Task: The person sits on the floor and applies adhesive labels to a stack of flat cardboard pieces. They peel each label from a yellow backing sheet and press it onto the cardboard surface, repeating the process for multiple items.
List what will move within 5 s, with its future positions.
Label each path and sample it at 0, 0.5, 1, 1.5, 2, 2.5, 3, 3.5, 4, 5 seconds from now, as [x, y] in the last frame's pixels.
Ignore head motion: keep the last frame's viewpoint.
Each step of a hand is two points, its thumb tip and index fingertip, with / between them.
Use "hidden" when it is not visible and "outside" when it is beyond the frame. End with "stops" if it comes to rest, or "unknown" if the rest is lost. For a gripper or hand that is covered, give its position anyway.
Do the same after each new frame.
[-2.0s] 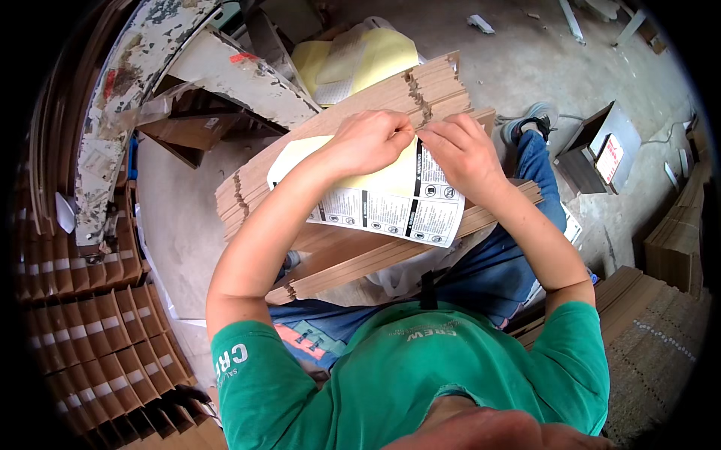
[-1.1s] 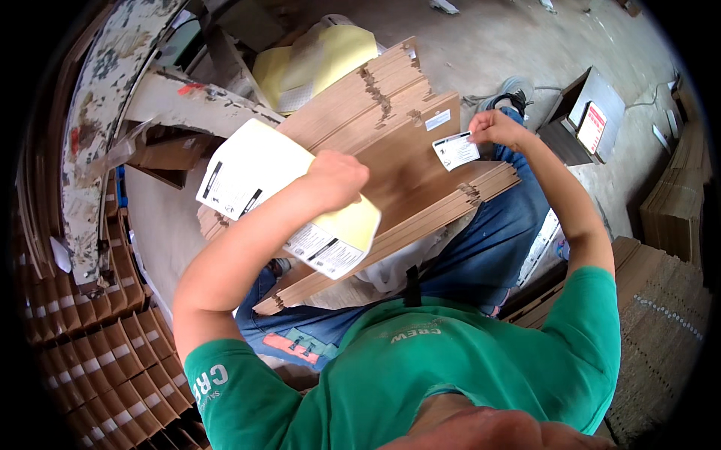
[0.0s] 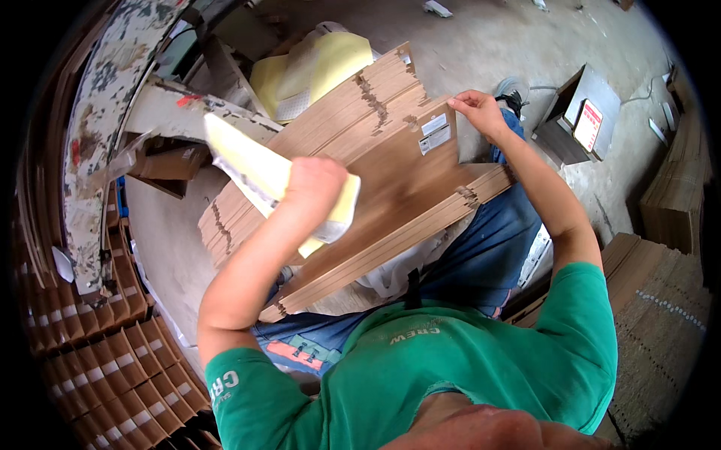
yellow label backing sheet: [276, 180] [253, 180] [307, 195] [329, 161] [323, 197] [312, 219] [288, 236] [279, 258] [313, 247] [315, 258]
white warning label: hidden hidden [259, 257] [283, 195] [283, 239] [265, 260] [276, 253] [257, 238] [293, 247] [313, 245]
white warning label: hidden hidden [300, 236] [325, 182] [326, 218] [307, 237] [310, 238] [290, 233] [334, 236] hidden
white warning label: hidden hidden [339, 215] [369, 173] [363, 200] [349, 214] [338, 226] [326, 238] [340, 223] [366, 193]
white warning label: hidden hidden [383, 195] [409, 166] [396, 187] [383, 197] [360, 195] [358, 242] [403, 188] [383, 182]
flat wood-grain cardboard piece: [377, 189] [361, 237] hidden hidden hidden hidden hidden hidden hidden hidden
left hand: [324, 179]/[326, 179] [272, 144]/[262, 144] [295, 124]/[288, 117] [262, 192]/[252, 178] [276, 241]/[256, 192] [262, 249]/[251, 225] [282, 244]/[272, 221] [248, 229]/[236, 224] [300, 220]/[294, 222] [291, 225]/[310, 226]
right hand: [450, 102]/[453, 103] [471, 134]/[467, 130] [375, 135]/[368, 124] [414, 115]/[406, 113] [387, 128]/[387, 121] [384, 167]/[379, 126] [306, 237]/[290, 208] [329, 222]/[336, 216] [311, 218]/[300, 206] [319, 226]/[300, 214]

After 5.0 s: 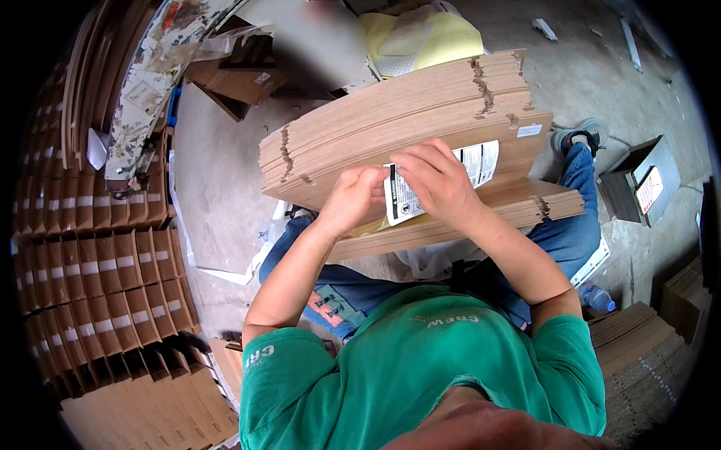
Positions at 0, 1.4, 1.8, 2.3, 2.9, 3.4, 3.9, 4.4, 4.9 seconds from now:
yellow label backing sheet: [394, 208] [391, 173] [385, 185] [319, 99] [359, 138] [377, 143] [375, 142] [391, 138] [409, 134]
white warning label: [403, 193] [524, 149] [521, 147] [521, 147] hidden hidden hidden hidden hidden
white warning label: hidden hidden hidden [314, 43] [417, 102] [416, 107] [403, 107] [530, 156] [521, 146]
white warning label: [467, 164] hidden hidden [372, 37] [458, 118] [462, 141] hidden hidden hidden
white warning label: [487, 161] hidden hidden [416, 36] [476, 83] [519, 128] [511, 133] hidden hidden
flat wood-grain cardboard piece: [389, 161] [389, 161] [389, 161] [443, 170] hidden hidden hidden hidden hidden
left hand: [381, 167]/[395, 177] [486, 170]/[495, 161] [462, 169]/[460, 164] [195, 55]/[195, 44] [347, 50]/[349, 46] [391, 62]/[383, 61] [383, 60]/[375, 61] [414, 129]/[410, 122] [493, 170]/[501, 159]
right hand: [411, 178]/[401, 159] [529, 146]/[532, 142] [547, 130]/[548, 132] [550, 128]/[555, 132] [430, 87]/[433, 63] [427, 81]/[421, 64] [425, 103]/[419, 91] [544, 149]/[549, 145] [528, 145]/[532, 142]

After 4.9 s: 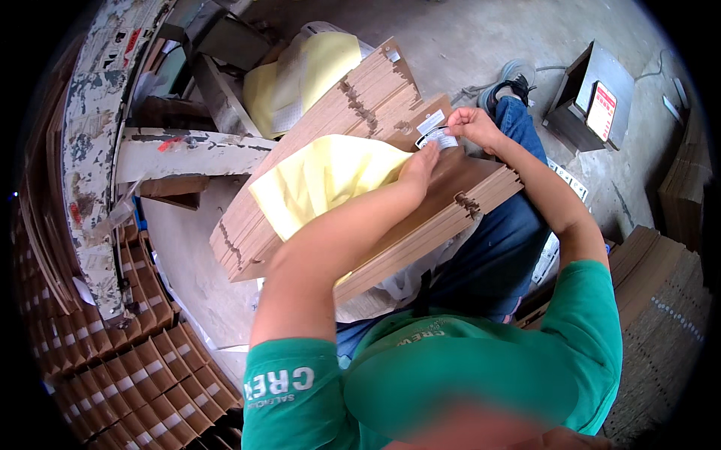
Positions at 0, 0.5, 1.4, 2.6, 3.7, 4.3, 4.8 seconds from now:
yellow label backing sheet: [324, 180] [311, 191] [172, 265] [249, 272] [348, 196] [312, 232] [200, 236]
white warning label: hidden hidden [192, 249] [281, 227] [437, 136] [430, 138] hidden
white warning label: hidden hidden [209, 227] hidden hidden [350, 184] [241, 175]
flat wood-grain cardboard piece: [400, 137] [397, 172] hidden hidden hidden hidden hidden
flat wood-grain cardboard piece: hidden hidden [273, 288] [273, 288] [273, 288] [353, 226] hidden
left hand: [420, 175]/[425, 159] [370, 198]/[369, 188] [140, 252]/[143, 248] [250, 196]/[255, 197] [410, 170]/[422, 153] [281, 220]/[289, 215] [165, 223]/[164, 210]
right hand: [446, 133]/[449, 127] [447, 105]/[456, 105] [462, 156]/[434, 131] [287, 203]/[267, 196] [443, 131]/[445, 127] [445, 96]/[447, 98] [429, 133]/[415, 122]

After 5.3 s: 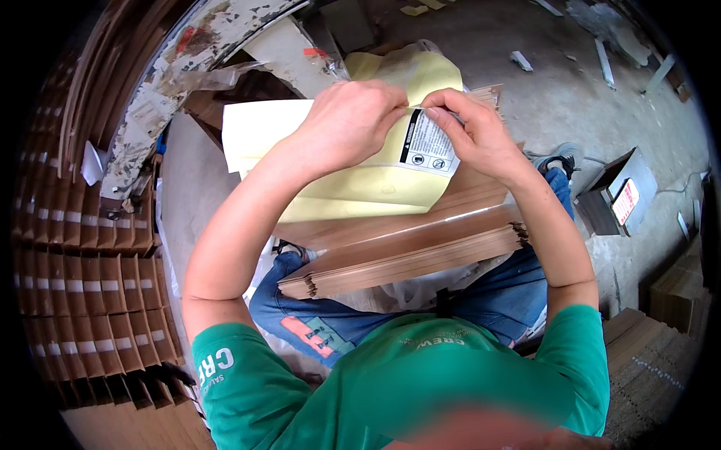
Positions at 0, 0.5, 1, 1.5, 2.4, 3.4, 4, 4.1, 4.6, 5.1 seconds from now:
yellow label backing sheet: [344, 174] [369, 196] [370, 191] [345, 158] [382, 178] [176, 271] [232, 335] [237, 336] [244, 343] [253, 350]
white warning label: [429, 142] [439, 157] [439, 197] [431, 191] [496, 177] hidden hidden hidden hidden hidden
flat wood-grain cardboard piece: [451, 199] [451, 199] [451, 199] [451, 199] [451, 199] [383, 245] hidden hidden hidden hidden
left hand: [398, 112]/[395, 102] [415, 115]/[402, 118] [430, 153]/[419, 143] [402, 154]/[398, 151] [458, 200]/[469, 191] [142, 327]/[152, 333] [206, 343]/[199, 341] [207, 335]/[200, 334] [279, 316]/[277, 314] [233, 255]/[228, 256]
right hand: [431, 120]/[427, 110] [448, 142]/[438, 120] [456, 181]/[451, 168] [467, 213]/[461, 204] [506, 170]/[508, 169] [543, 141]/[541, 137] [555, 182]/[559, 188] [562, 182]/[565, 188] [556, 304]/[556, 310] [523, 311]/[542, 326]

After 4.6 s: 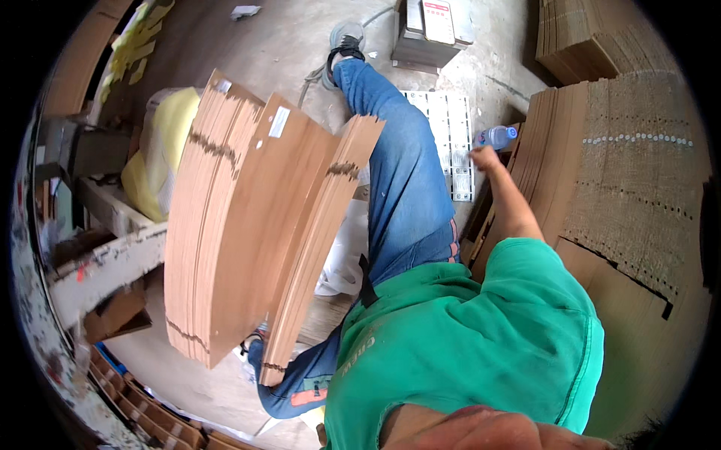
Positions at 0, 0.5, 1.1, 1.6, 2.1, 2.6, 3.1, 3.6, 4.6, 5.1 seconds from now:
stack of flat cardboard pieces: [318, 242] [318, 242] [313, 247] [291, 232] [293, 237] [291, 220] [280, 217] [301, 222] [324, 203] [315, 225]
left hand: [300, 389]/[298, 389] [224, 407]/[224, 409] [306, 324]/[266, 318] [275, 310]/[240, 309] [243, 384]/[240, 363] [238, 367]/[240, 353] [220, 348]/[229, 345] [236, 362]/[245, 351] [266, 330]/[265, 326] [246, 376]/[244, 366]
right hand: [464, 152]/[469, 153] [445, 184]/[473, 176] [461, 137]/[463, 135] [327, 77]/[310, 100] [336, 62]/[319, 83] [341, 54]/[323, 71] [324, 65]/[313, 73] [342, 62]/[331, 69] [340, 62]/[332, 71] [299, 73]/[302, 86]

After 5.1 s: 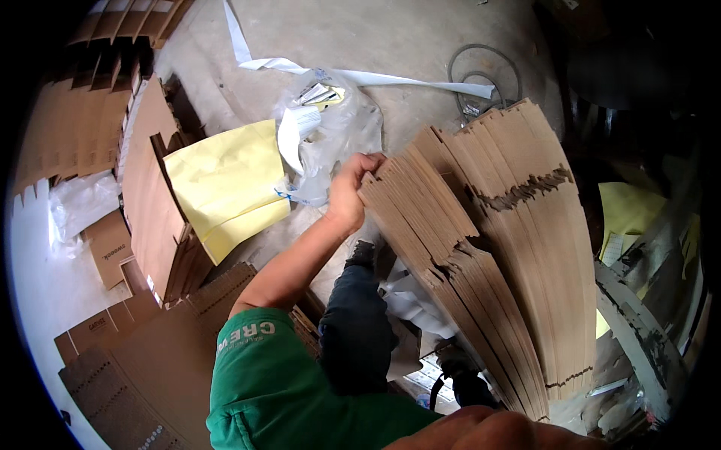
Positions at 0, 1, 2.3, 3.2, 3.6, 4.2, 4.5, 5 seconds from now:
stack of flat cardboard pieces: [462, 287] [116, 307] hidden [68, 166] [73, 157] [111, 211] [130, 235] [160, 230]
left hand: [366, 164]/[384, 165] [32, 205]/[40, 192] unknown
right hand: [542, 395]/[539, 378] outside/[569, 426] unknown

